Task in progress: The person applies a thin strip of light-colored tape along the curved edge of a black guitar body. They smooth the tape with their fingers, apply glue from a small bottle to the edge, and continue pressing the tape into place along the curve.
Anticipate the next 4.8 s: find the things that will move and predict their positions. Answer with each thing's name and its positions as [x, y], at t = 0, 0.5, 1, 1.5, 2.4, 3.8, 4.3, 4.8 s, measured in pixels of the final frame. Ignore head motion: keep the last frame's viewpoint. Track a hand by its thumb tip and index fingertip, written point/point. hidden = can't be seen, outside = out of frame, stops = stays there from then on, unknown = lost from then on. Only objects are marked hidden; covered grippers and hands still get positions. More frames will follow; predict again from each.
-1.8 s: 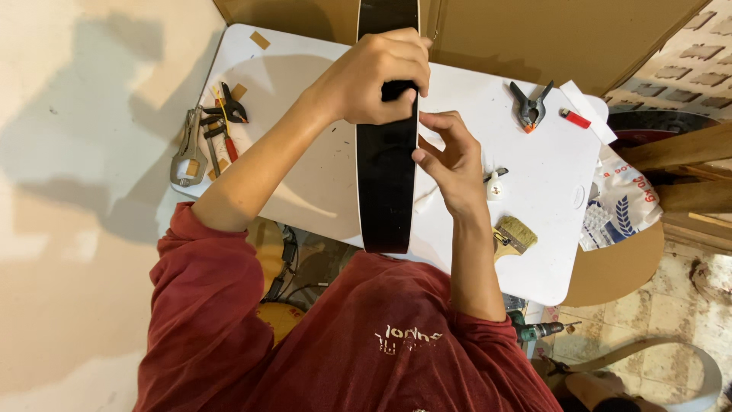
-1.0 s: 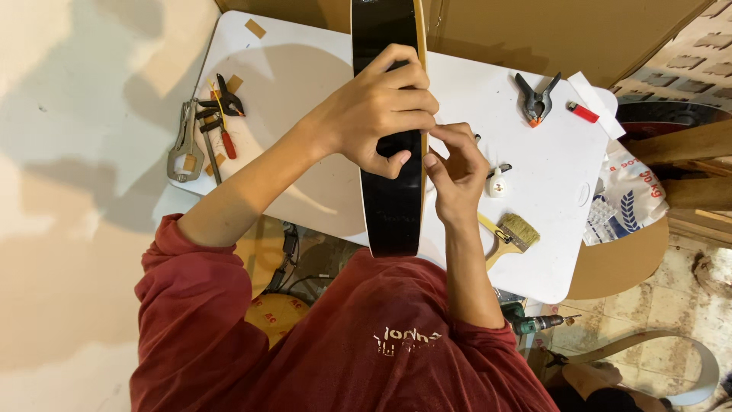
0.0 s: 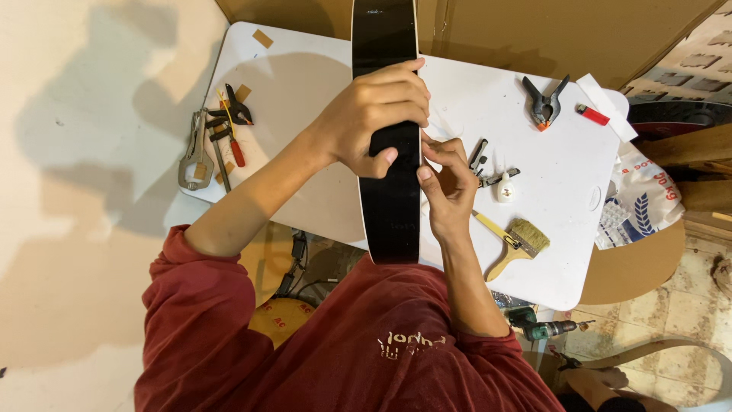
black guitar body: [387, 128] [389, 134] [396, 134] [393, 130] [393, 130] [392, 121] [386, 113] [373, 74]
left hand: [403, 153]/[420, 131] [406, 154]/[422, 137] [412, 175]/[423, 142] [413, 161]/[422, 146] [403, 168]/[416, 146] [414, 147]/[428, 131] [408, 113]/[417, 106] outside/[404, 7]
right hand: [423, 167]/[422, 152] [419, 169]/[426, 156] [436, 159]/[437, 153] [429, 170]/[427, 162] [427, 168]/[426, 155] [423, 146]/[431, 149] [417, 128]/[425, 122] [387, 106]/[409, 54]

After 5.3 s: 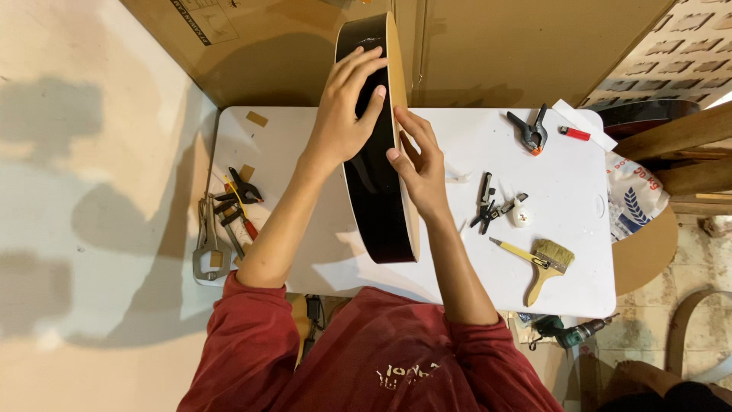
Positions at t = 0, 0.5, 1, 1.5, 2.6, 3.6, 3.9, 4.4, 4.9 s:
black guitar body: [376, 143] [385, 128] [380, 155] [382, 159] [380, 161] [376, 172] stops
left hand: [382, 86]/[388, 61] [365, 71]/[374, 36] [363, 131]/[384, 108] [392, 158]/[395, 108] [373, 165]/[389, 118] [369, 170]/[382, 127] [363, 176]/[390, 135] [366, 175]/[390, 133] [372, 174]/[393, 130]
right hand: [391, 148]/[396, 112] [413, 165]/[417, 118] [406, 170]/[411, 131] [409, 117]/[397, 94] [409, 139]/[403, 128] [400, 156]/[395, 139] stops

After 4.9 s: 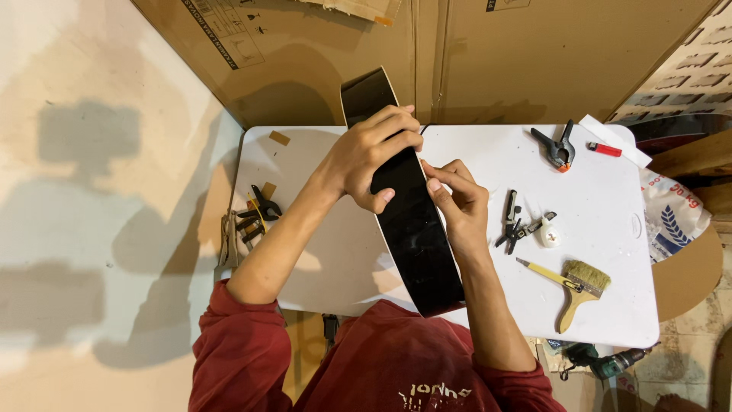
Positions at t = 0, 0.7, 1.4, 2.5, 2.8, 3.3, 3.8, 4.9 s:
black guitar body: [403, 195] [431, 201] [436, 201] [441, 177] [444, 180] [424, 178] [419, 188] [415, 187]
glue bottle with long thin nozzle: hidden [495, 196] [495, 196] [495, 196] [495, 196] [495, 196] [505, 189] [549, 183]
small white glue bottle with short tip: [548, 233] [548, 233] [555, 239] [578, 236] [567, 238] stops
left hand: [399, 197]/[419, 152] [410, 183]/[430, 143] [412, 198]/[431, 147] [398, 165]/[420, 120] [403, 167]/[422, 123] [410, 170]/[431, 129] [405, 168]/[429, 131] [401, 146]/[425, 110]
right hand: [430, 182]/[425, 164] [526, 254]/[513, 252] [547, 247]/[564, 241] [572, 246]/[576, 243] [525, 258]/[528, 253] [484, 200]/[498, 188] [498, 181]/[494, 182] [547, 186]/[534, 167]

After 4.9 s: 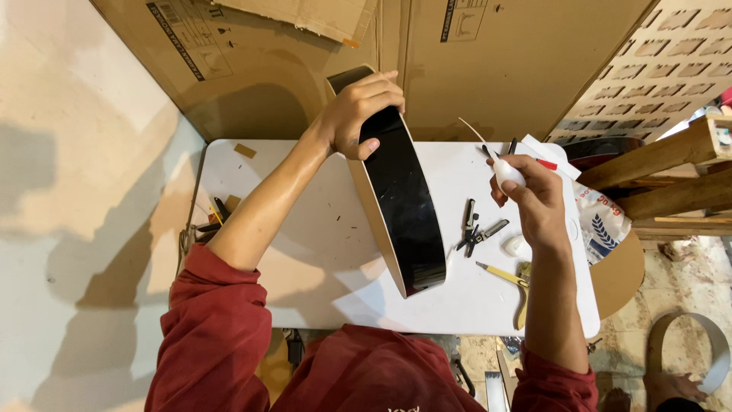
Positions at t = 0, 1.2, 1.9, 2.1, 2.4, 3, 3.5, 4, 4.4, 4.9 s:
black guitar body: [392, 183] [383, 187] [377, 184] [375, 181] stops
glue bottle with long thin nozzle: [508, 174] [511, 154] [495, 172] [493, 174] [492, 174] [487, 179] [486, 183] [482, 189] [478, 192] [474, 192]
left hand: [381, 143]/[399, 116] [367, 162]/[391, 124] [361, 152]/[386, 124] stops
right hand: [504, 182]/[492, 167] [511, 154]/[498, 140] [490, 174]/[489, 167] [492, 171]/[490, 167] [491, 171]/[489, 168] [484, 175]/[486, 169] [484, 180]/[485, 173] [480, 186]/[481, 179] [474, 187]/[477, 179] [472, 188]/[471, 180]

